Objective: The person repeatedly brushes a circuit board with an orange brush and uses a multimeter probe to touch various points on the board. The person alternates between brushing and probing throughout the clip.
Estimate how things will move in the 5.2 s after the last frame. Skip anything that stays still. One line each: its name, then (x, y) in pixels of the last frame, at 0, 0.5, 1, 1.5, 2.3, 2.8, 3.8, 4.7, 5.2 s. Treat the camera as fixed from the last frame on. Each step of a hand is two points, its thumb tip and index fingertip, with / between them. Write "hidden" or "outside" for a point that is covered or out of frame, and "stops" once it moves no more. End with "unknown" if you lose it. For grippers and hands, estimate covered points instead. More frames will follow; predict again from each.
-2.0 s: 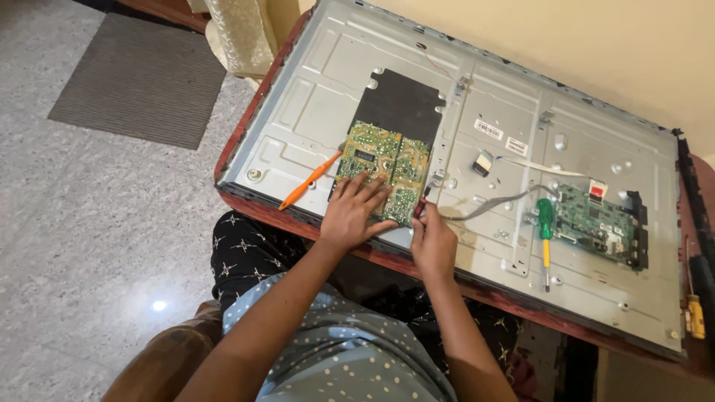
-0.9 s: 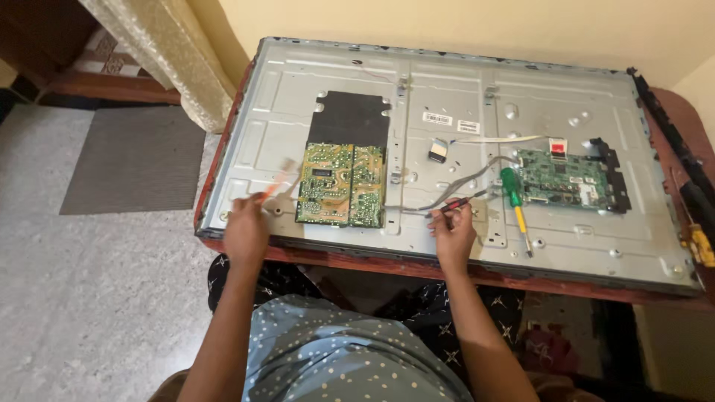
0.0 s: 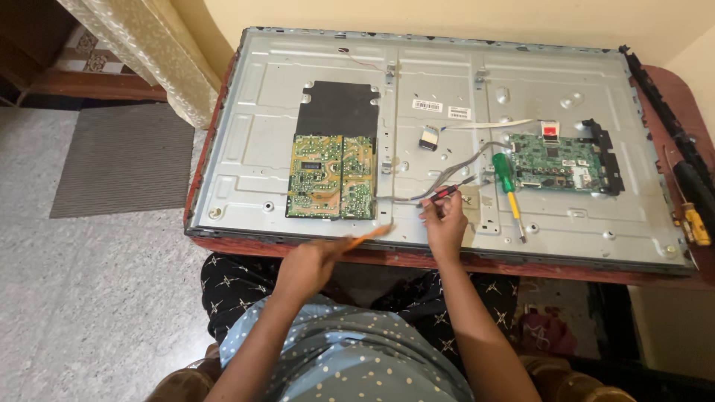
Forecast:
orange toothbrush: (355, 242) (338, 228) (336, 220) (339, 216) (335, 199) (322, 183) (330, 147) (270, 183) (262, 187)
red and black probe tool: (444, 193) (445, 192) (444, 192) (444, 192) (443, 195) (442, 195) (438, 192) (437, 196) (393, 192)
left hand: (333, 248)/(349, 230) (323, 242)/(338, 222) (324, 237)/(337, 220) (330, 235)/(343, 216) (323, 218)/(335, 201) (317, 203)/(323, 187) (325, 165)/(333, 151) (264, 196)/(260, 183) (357, 229)/(346, 191)
right hand: (425, 200)/(437, 193) (426, 199)/(436, 194) (424, 200)/(435, 194) (424, 201)/(434, 195) (423, 201)/(433, 193) (424, 203)/(433, 195) (423, 201)/(430, 194) (418, 203)/(427, 196) (384, 204)/(384, 199)

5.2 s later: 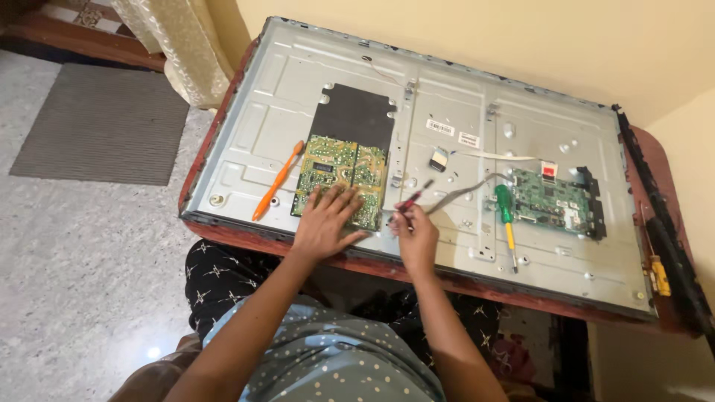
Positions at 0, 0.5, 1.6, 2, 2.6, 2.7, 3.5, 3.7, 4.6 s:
red and black probe tool: (407, 204) (376, 196) (376, 194) (370, 197) (375, 201) (370, 199) (382, 206) (376, 201) (384, 214)
right hand: (395, 215)/(396, 210) (373, 209)/(376, 202) (372, 209)/(380, 207) (372, 210)/(380, 205) (372, 212)/(379, 206) (374, 213)/(380, 209) (376, 216)/(381, 210) (376, 214)/(382, 206) (378, 221)/(382, 215)

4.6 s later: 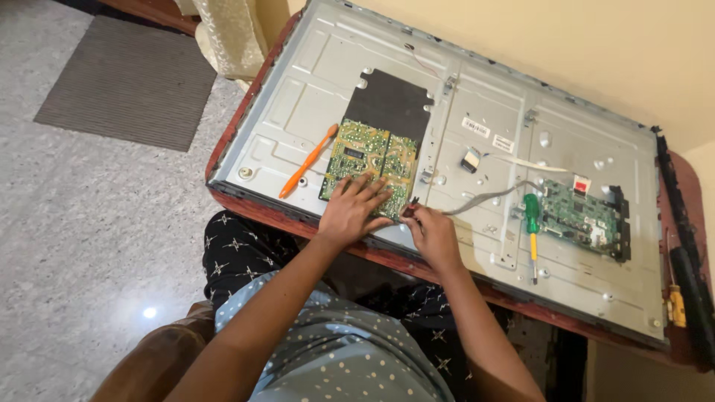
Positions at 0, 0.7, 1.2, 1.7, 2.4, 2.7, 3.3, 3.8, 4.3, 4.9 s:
orange toothbrush: (309, 161) (309, 161) (309, 161) (309, 161) (309, 161) (309, 161) (309, 161) (306, 156) (376, 235) (370, 221)
red and black probe tool: (410, 210) (400, 203) (421, 196) (423, 205) (422, 202) (411, 193) (480, 221) stops
left hand: (391, 222)/(389, 189) (392, 223)/(388, 190) (391, 223)/(389, 187) (389, 222)/(386, 187) (388, 220)/(386, 186) (388, 220)/(386, 186) (369, 205)/(367, 179) (294, 168)/(293, 161) (349, 252)/(369, 231) (347, 247)/(361, 221)
right hand: (403, 216)/(408, 211) (400, 210)/(404, 205) (406, 202)/(410, 198) (408, 216)/(412, 207) (405, 211)/(411, 206) (402, 207)/(407, 204) (459, 219)/(464, 216) stops

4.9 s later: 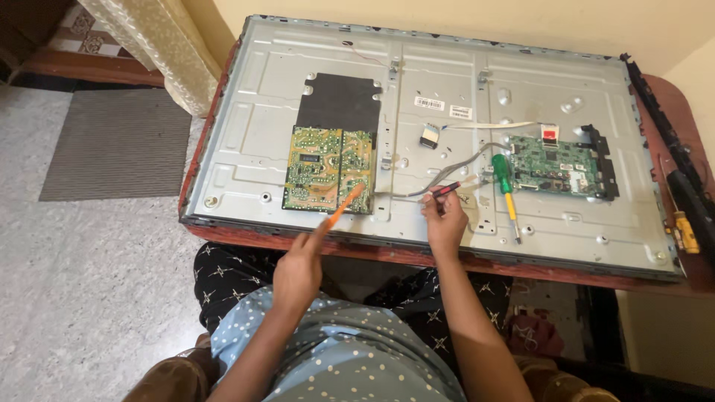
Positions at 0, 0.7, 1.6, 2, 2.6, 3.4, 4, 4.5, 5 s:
orange toothbrush: (333, 219) (274, 186) (243, 192) stops
red and black probe tool: (446, 190) (442, 191) (383, 165) (375, 157) (368, 162) (369, 158) (370, 165) (368, 155) (434, 188)
left hand: (315, 248)/(324, 221) (266, 214)/(267, 195) (362, 218)/(347, 174) (362, 217)/(347, 176) (360, 218)/(347, 177) (363, 218)/(348, 175) (363, 216)/(349, 175) (364, 218)/(350, 175) (308, 183)/(295, 160)
right hand: (427, 196)/(432, 191) (424, 196)/(428, 192) (375, 177)/(377, 170) (371, 171)/(376, 168) (367, 177)/(371, 173) (369, 172)/(372, 170) (368, 173)/(374, 171) (366, 168)/(370, 167) (418, 193)/(421, 189)

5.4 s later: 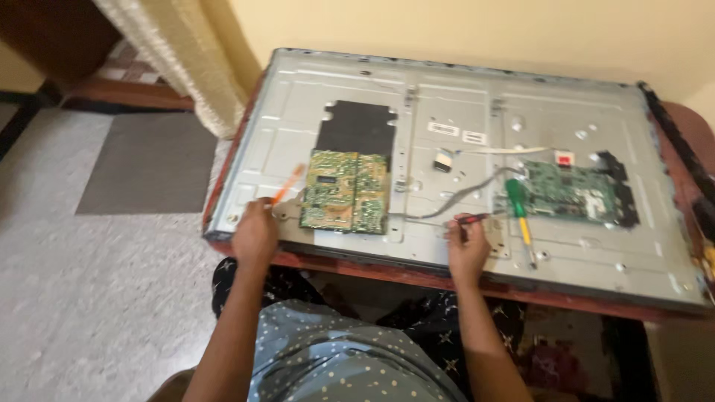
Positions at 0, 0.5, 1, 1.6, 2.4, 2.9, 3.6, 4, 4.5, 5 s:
orange toothbrush: (280, 193) (347, 213) (361, 221) (349, 223) (330, 221) (274, 198) stops
red and black probe tool: (470, 220) (468, 217) (467, 217) (467, 217) (464, 217) (465, 217) (477, 224) (473, 221) (481, 223) (421, 209)
left hand: (271, 210)/(270, 201) (332, 228)/(345, 211) (341, 225)/(359, 212) (328, 233)/(343, 216) (323, 233)/(337, 218) (268, 210)/(267, 199) (329, 229)/(296, 198) (330, 231)/(298, 197) (354, 237)/(337, 191) (353, 232)/(340, 198)
right hand: (451, 220)/(456, 219) (450, 219)/(454, 216) (448, 219)/(452, 216) (447, 220)/(452, 216) (444, 220)/(448, 217) (446, 221)/(450, 218) (456, 221)/(462, 218) (451, 222)/(460, 217) (471, 217)/(468, 216) (410, 211)/(408, 210)

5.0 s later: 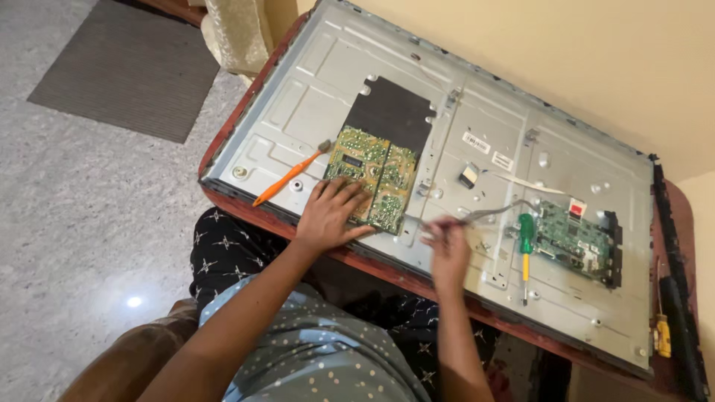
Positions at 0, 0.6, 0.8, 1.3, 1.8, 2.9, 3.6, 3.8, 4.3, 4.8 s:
red and black probe tool: (446, 226) (384, 203) (379, 198) (380, 203) (385, 191) (393, 202) (365, 199) (373, 209) (370, 203) (385, 214)
right hand: (434, 225)/(431, 223) (378, 212)/(385, 213) (377, 211)/(383, 203) (378, 210)/(384, 198) (379, 210)/(386, 201) (379, 212)/(385, 209) (373, 214)/(373, 207) (374, 215)/(373, 205) (374, 216)/(379, 213) (376, 219)/(377, 213)

